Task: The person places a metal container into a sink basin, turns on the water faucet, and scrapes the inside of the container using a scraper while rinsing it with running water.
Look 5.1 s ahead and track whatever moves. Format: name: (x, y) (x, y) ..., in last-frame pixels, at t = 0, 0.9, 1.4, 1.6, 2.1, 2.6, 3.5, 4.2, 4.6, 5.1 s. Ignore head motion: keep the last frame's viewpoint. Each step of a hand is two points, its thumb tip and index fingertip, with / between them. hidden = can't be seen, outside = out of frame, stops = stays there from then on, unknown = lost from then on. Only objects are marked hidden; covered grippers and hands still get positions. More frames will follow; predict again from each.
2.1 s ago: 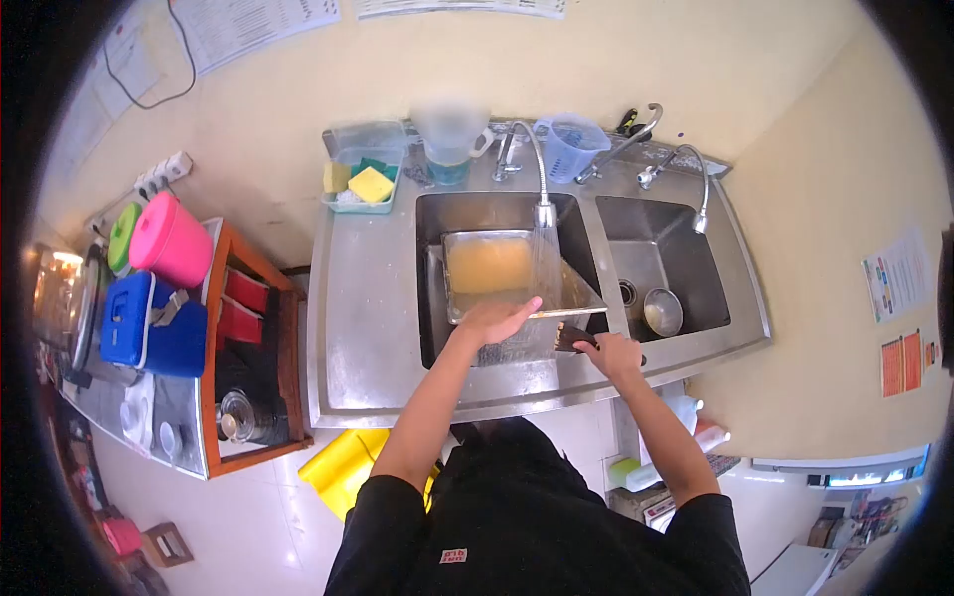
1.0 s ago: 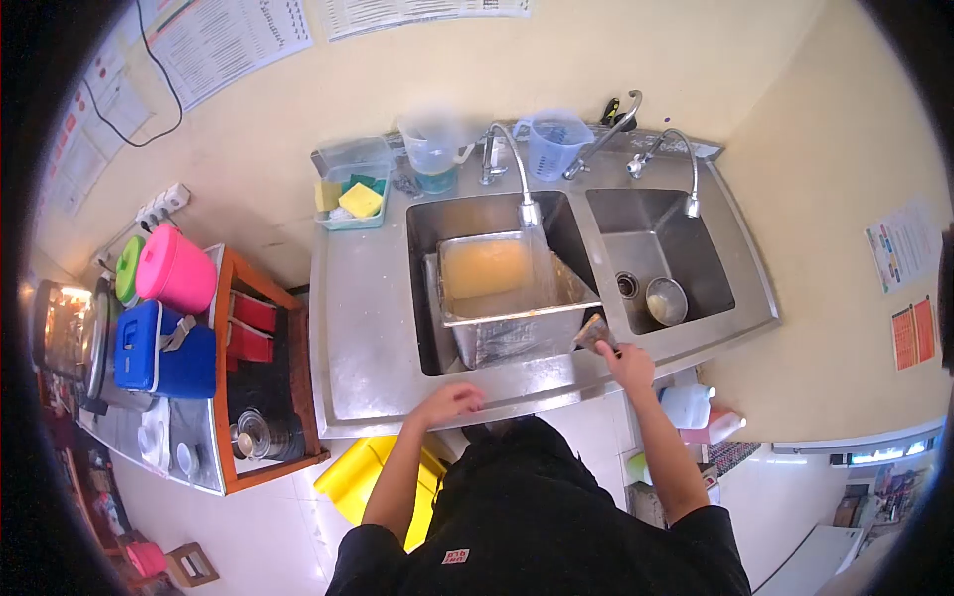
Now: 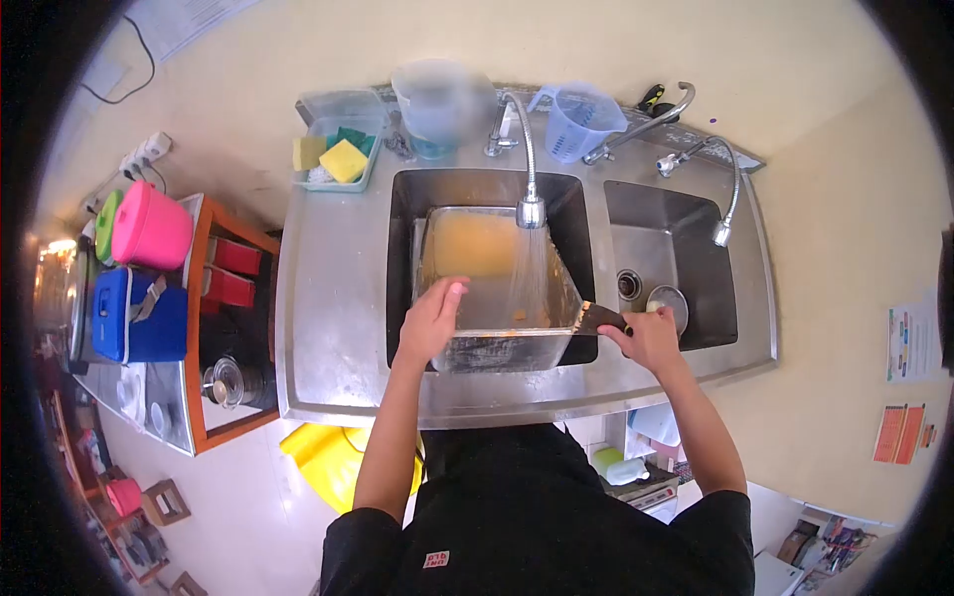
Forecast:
deep rectangular steel container: (495, 289) (475, 299) (485, 296) (486, 297) (479, 298) (482, 296) (485, 295) (500, 295) stops
scraper with black and yellow handle: (605, 319) (469, 292) (595, 326) (529, 329) (467, 322) (467, 313) (450, 289) (615, 313) (583, 313) (606, 311)
left hand: (454, 284)/(462, 283) (340, 336)/(345, 319) (429, 336)/(409, 305) (437, 343)/(406, 306) (432, 339)/(401, 310) (434, 345)/(420, 325) (429, 344)/(409, 321) (479, 339)/(480, 321) stops
right hand: (599, 333)/(622, 332) (474, 306)/(503, 298) (628, 324)/(588, 315) (571, 333)/(528, 323) (504, 320)/(464, 311) (499, 309)/(464, 302) (480, 290)/(463, 289) (616, 328)/(640, 324) (586, 331)/(613, 321) (601, 331)/(630, 321)

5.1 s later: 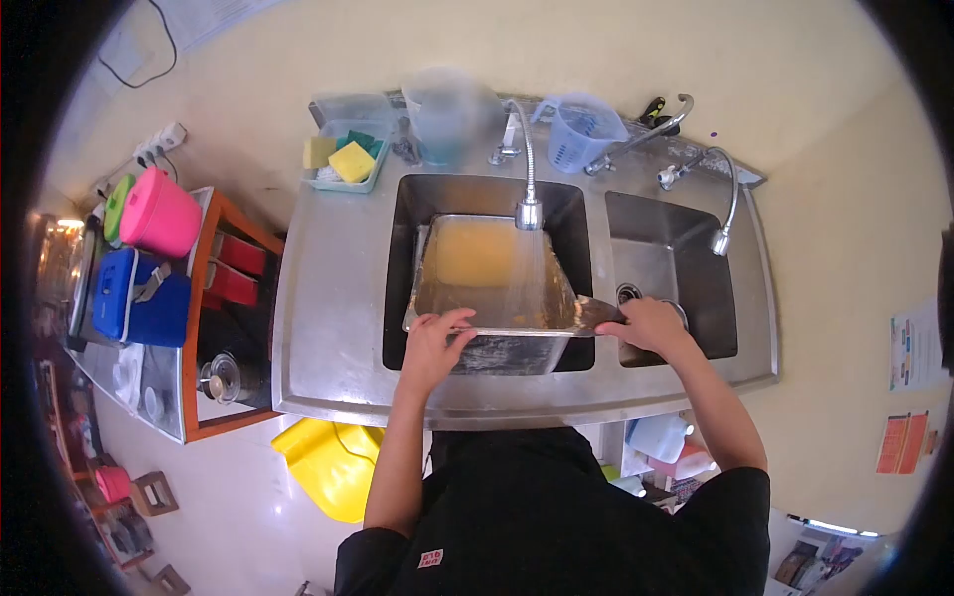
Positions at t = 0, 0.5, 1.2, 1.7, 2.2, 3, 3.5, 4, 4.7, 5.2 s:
scraper with black and yellow handle: (602, 313) (606, 314) (575, 294) (547, 278) (556, 282) (567, 193) (496, 194) (486, 205) (526, 244) (554, 279)
flexible chrome faucet with spray head: (529, 212) (529, 212) (529, 212) (529, 212) (529, 212) (529, 212) (469, 207) stops
left hand: (472, 334)/(470, 315) (475, 333)/(472, 316) (479, 334)/(475, 325) (527, 271)/(517, 264) (548, 253)/(550, 258) (475, 331)/(461, 334) (425, 296)/(436, 280) (436, 319)/(435, 294) (539, 326)/(539, 336) (514, 339)/(499, 343)
right hand: (597, 332)/(627, 325) (597, 334)/(626, 326) (573, 308)/(600, 313) (551, 290)/(558, 297) (560, 298)/(569, 305) (556, 219)/(560, 201) (491, 212)/(495, 181) (487, 213)/(496, 184) (529, 268)/(521, 250) (582, 301)/(563, 282)

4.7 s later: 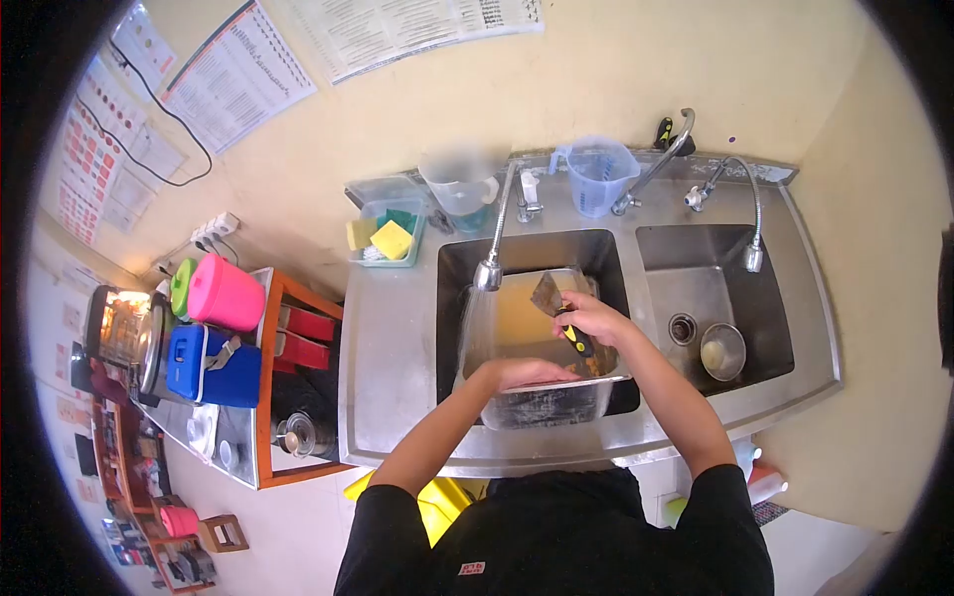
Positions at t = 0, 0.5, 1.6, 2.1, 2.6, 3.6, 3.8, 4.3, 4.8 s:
scraper with black and yellow handle: (552, 301) (580, 331) (586, 366) (584, 366) (555, 377) (499, 311) (491, 312) (527, 243) (555, 239)
flexible chrome faucet with spray head: (489, 273) (489, 273) (489, 273) (489, 273) (489, 273) (489, 273) (489, 273) (489, 273) (549, 274)
left hand: (568, 378)/(574, 386) (543, 394)/(537, 396) (533, 391)/(506, 365) (534, 390)/(504, 361) (533, 390)/(503, 358) (555, 394)/(563, 385) (549, 398)/(556, 389) (578, 401)/(571, 395) (573, 405)/(565, 392)
right hand: (556, 324)/(549, 306) (609, 349)/(590, 332) (606, 357)/(583, 360) (598, 360)/(582, 358) (571, 380)/(565, 377) (512, 323)/(505, 313) (506, 320)/(498, 312) (524, 249)/(522, 256) (538, 256)/(538, 256)

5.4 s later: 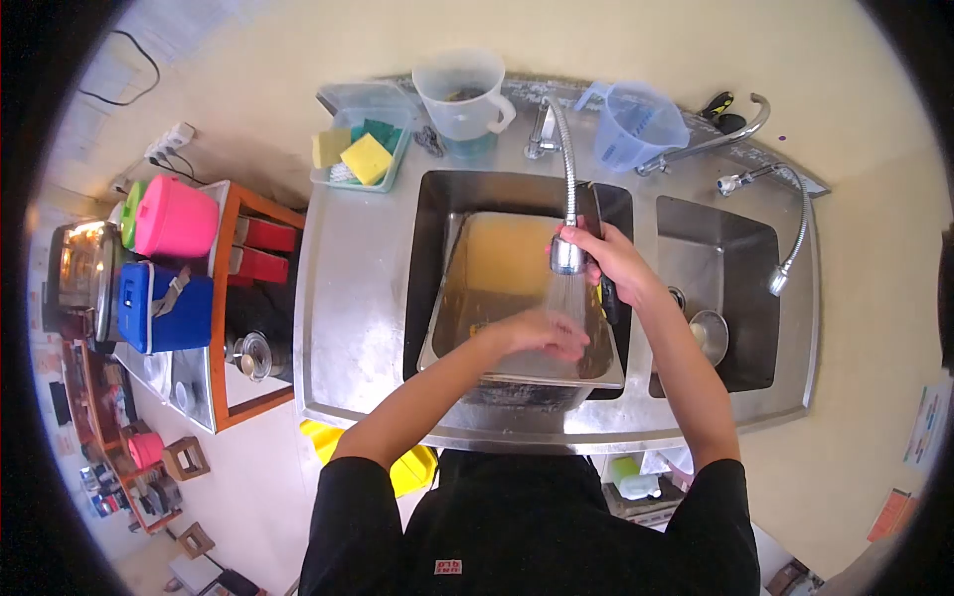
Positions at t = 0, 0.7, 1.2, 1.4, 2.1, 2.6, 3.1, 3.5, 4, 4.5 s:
deep rectangular steel container: (519, 308) (507, 281) (491, 267) (483, 264) (477, 266) (479, 269) (481, 271) stops
scraper with black and yellow handle: (590, 215) (627, 262) (646, 289) (636, 290) (508, 355) (554, 317) (480, 360) (484, 348) (484, 364) (483, 376)
left hand: (580, 346)/(584, 348) (471, 274)/(480, 246) (455, 264)/(460, 234) stops
right hand: (567, 229)/(562, 234) (611, 332)/(606, 321) (615, 334)/(613, 337) (597, 341)/(596, 345) (535, 357)/(520, 358) (569, 320)/(576, 308) (504, 360)/(498, 348) (512, 348)/(493, 338) (513, 365)/(493, 355) (513, 371)/(494, 358)

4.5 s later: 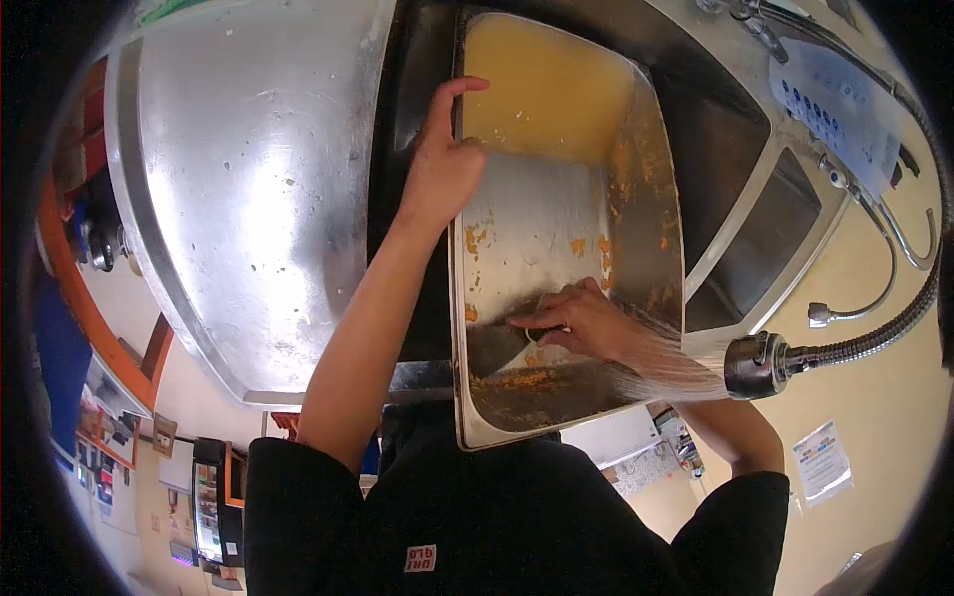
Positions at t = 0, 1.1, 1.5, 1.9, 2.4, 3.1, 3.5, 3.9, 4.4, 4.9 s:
scraper with black and yellow handle: (502, 343) (552, 355) (610, 287) (586, 343) (599, 312) (587, 263) (570, 279) (565, 277) (567, 262) (513, 294)
right hand: (548, 339)/(519, 312) (589, 355)/(595, 335) (630, 299)/(639, 286) (614, 361)/(610, 323) (621, 332)/(615, 296) (609, 300)/(603, 269) (595, 314)/(586, 282) (587, 309)/(580, 278) (587, 300)/(585, 267) (537, 355)/(525, 303)

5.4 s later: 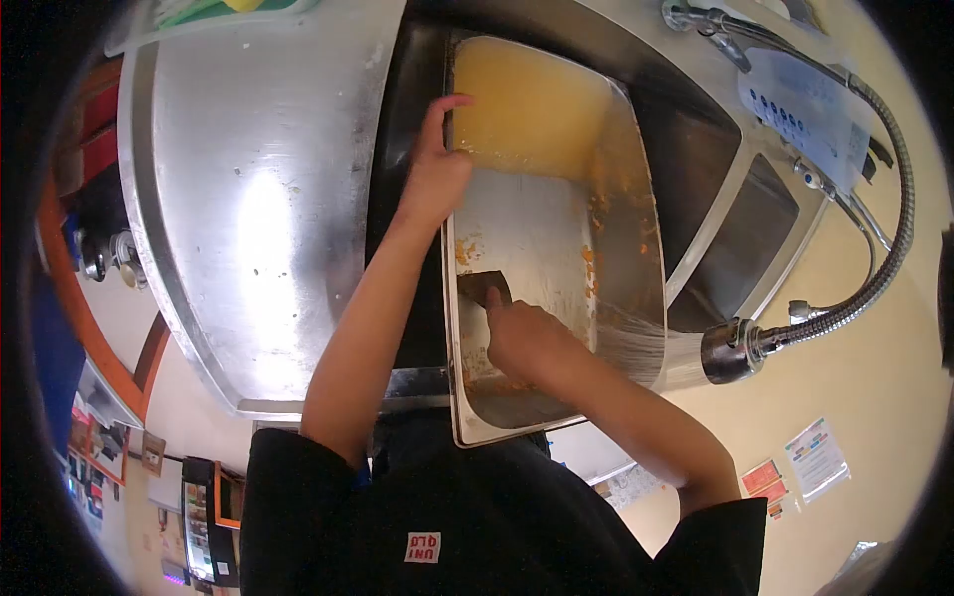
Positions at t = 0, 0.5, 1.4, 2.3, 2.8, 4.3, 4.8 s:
scraper with black and yellow handle: (486, 289) (488, 268) (494, 354) (493, 305) (529, 344) (486, 338) (475, 312)
left hand: (455, 159)/(467, 101) (457, 159)/(469, 103) (456, 156)/(468, 100) (457, 152)/(462, 101) (389, 248)/(422, 231) (393, 236)/(412, 228) (392, 237)/(412, 227)
right hand: (503, 331)/(500, 286) (504, 312)/(506, 269) (520, 379)/(501, 353) (533, 343)/(505, 297) (551, 333)/(547, 312) (500, 329)/(496, 312) (495, 314)/(494, 296)

